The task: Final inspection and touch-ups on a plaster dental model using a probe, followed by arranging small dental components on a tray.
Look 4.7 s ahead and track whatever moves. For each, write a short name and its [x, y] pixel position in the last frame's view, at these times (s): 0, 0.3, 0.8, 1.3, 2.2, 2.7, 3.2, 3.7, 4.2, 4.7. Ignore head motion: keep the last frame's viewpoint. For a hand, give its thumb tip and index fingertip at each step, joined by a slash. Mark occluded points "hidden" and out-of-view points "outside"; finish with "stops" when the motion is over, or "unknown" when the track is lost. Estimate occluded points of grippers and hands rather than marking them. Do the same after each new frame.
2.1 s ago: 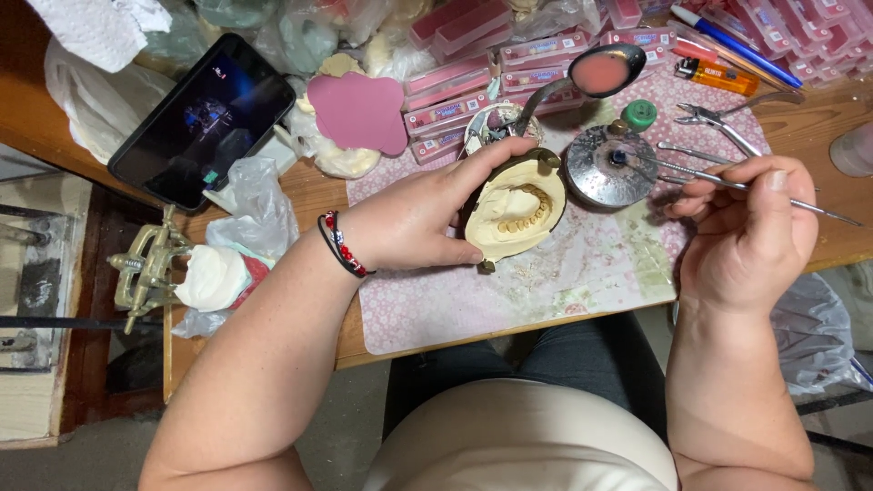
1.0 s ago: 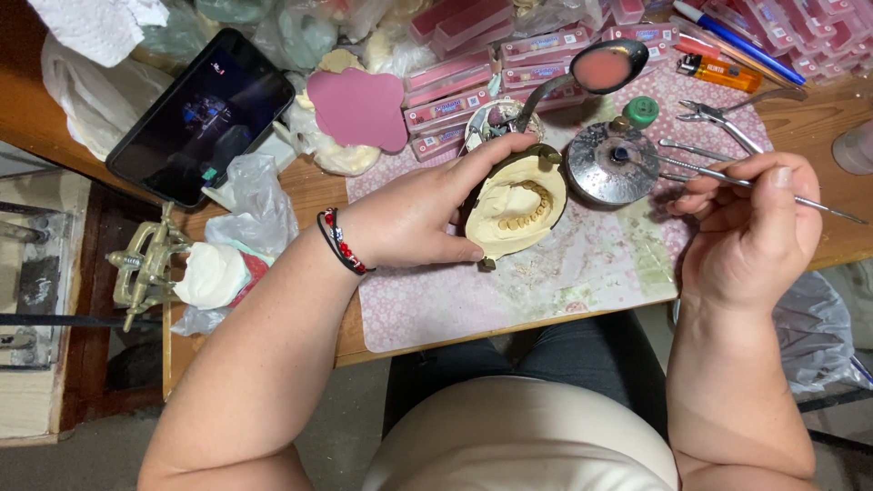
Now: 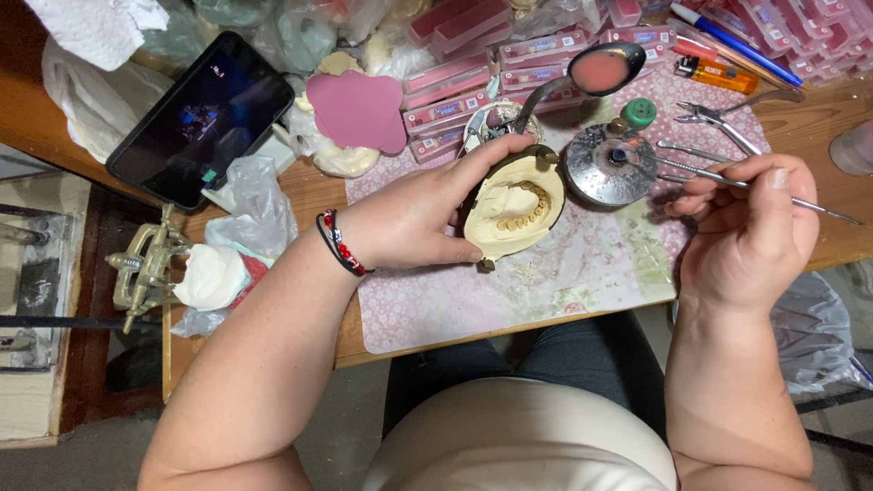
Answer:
double-ended metal dental probe: [743, 185] [743, 185] [745, 185] [745, 186] [634, 273] [626, 265] [618, 264] [621, 240] [622, 252] [623, 227]
right hand: [777, 169]/[741, 179] [775, 170]/[740, 179] [777, 169]/[741, 179] [778, 171]/[741, 179] [651, 274]/[635, 264] [636, 266]/[622, 259] [614, 251]/[610, 264] [607, 218]/[596, 237] [617, 242]/[574, 243] [607, 214]/[576, 219]

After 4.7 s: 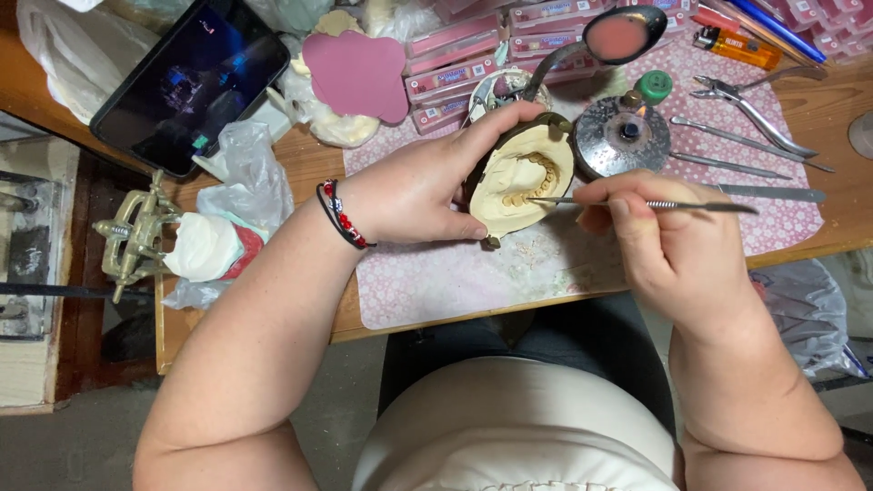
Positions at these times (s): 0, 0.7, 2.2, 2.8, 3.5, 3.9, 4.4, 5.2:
double-ended metal dental probe: [636, 205] [637, 209] [723, 244] [760, 155] [763, 159] stops
right hand: [620, 191]/[586, 195] [629, 187]/[592, 217] [718, 223]/[666, 224] [794, 142]/[741, 141] [796, 144]/[742, 146] [788, 154]/[741, 147] stops

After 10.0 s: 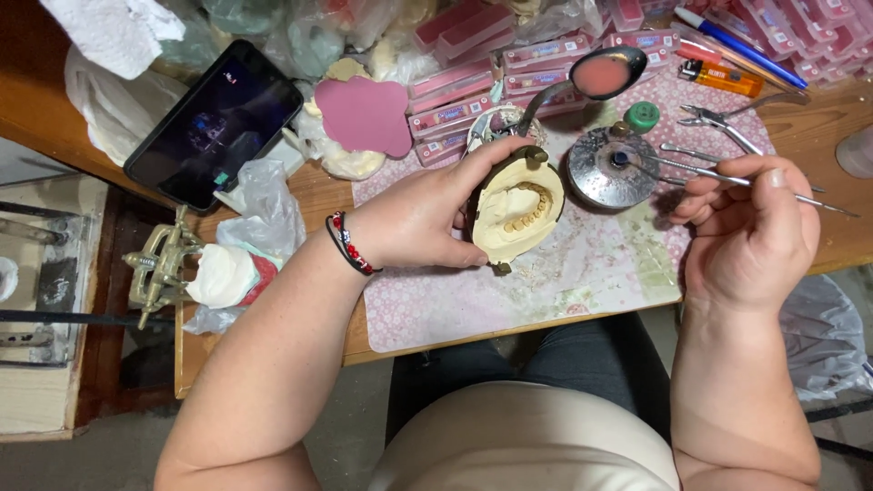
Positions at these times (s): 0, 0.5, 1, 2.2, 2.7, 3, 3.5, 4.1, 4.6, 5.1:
double-ended metal dental probe: [745, 183] [749, 183] [747, 184] [750, 182] [753, 186] [754, 192] [622, 275] [595, 284] [599, 247] [599, 268]
right hand: [767, 172]/[728, 170] [771, 171]/[730, 171] [770, 170]/[730, 171] [775, 169]/[736, 169] [776, 174]/[733, 171] [808, 187]/[742, 178] [636, 278]/[615, 264] [589, 280]/[582, 278] [582, 229]/[572, 247] [576, 259]/[562, 260]

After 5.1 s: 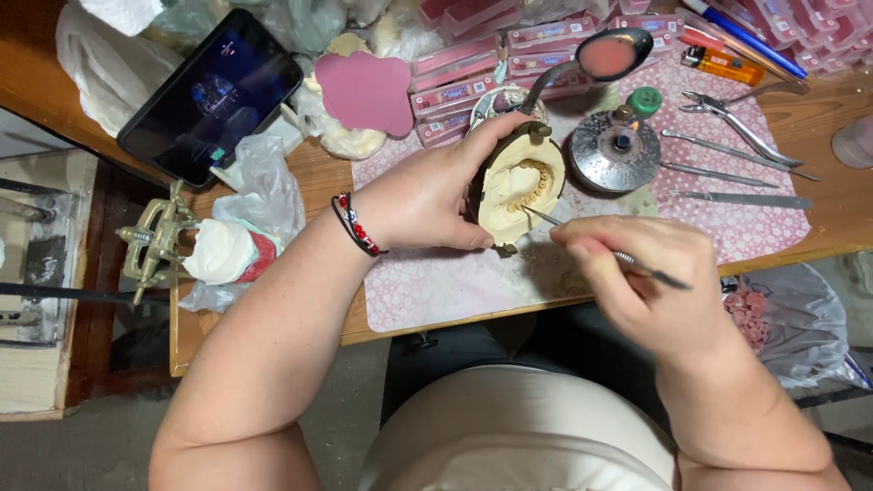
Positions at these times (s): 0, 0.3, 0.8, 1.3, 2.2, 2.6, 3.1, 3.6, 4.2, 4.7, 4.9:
double-ended metal dental probe: [602, 247] [597, 255] [605, 214] [621, 238] [623, 253] [612, 259] [618, 246] [607, 278] [637, 253] [743, 166] [750, 164]
left hand: [488, 243]/[525, 117] [487, 243]/[525, 118] [486, 247]/[530, 121] [488, 247]/[522, 121] [484, 244]/[532, 127] [483, 244]/[532, 125] [482, 247]/[532, 130] [488, 247]/[539, 138] [482, 248]/[536, 131] [486, 249]/[533, 127] [485, 242]/[523, 122]
right hand: [579, 238]/[564, 239] [585, 248]/[559, 236] [585, 203]/[564, 203] [613, 219]/[581, 217] [627, 248]/[601, 238] [610, 251]/[585, 244] [615, 238]/[588, 228] [611, 286]/[583, 267] [626, 237]/[606, 241] [773, 150]/[747, 160] [775, 148]/[744, 160]

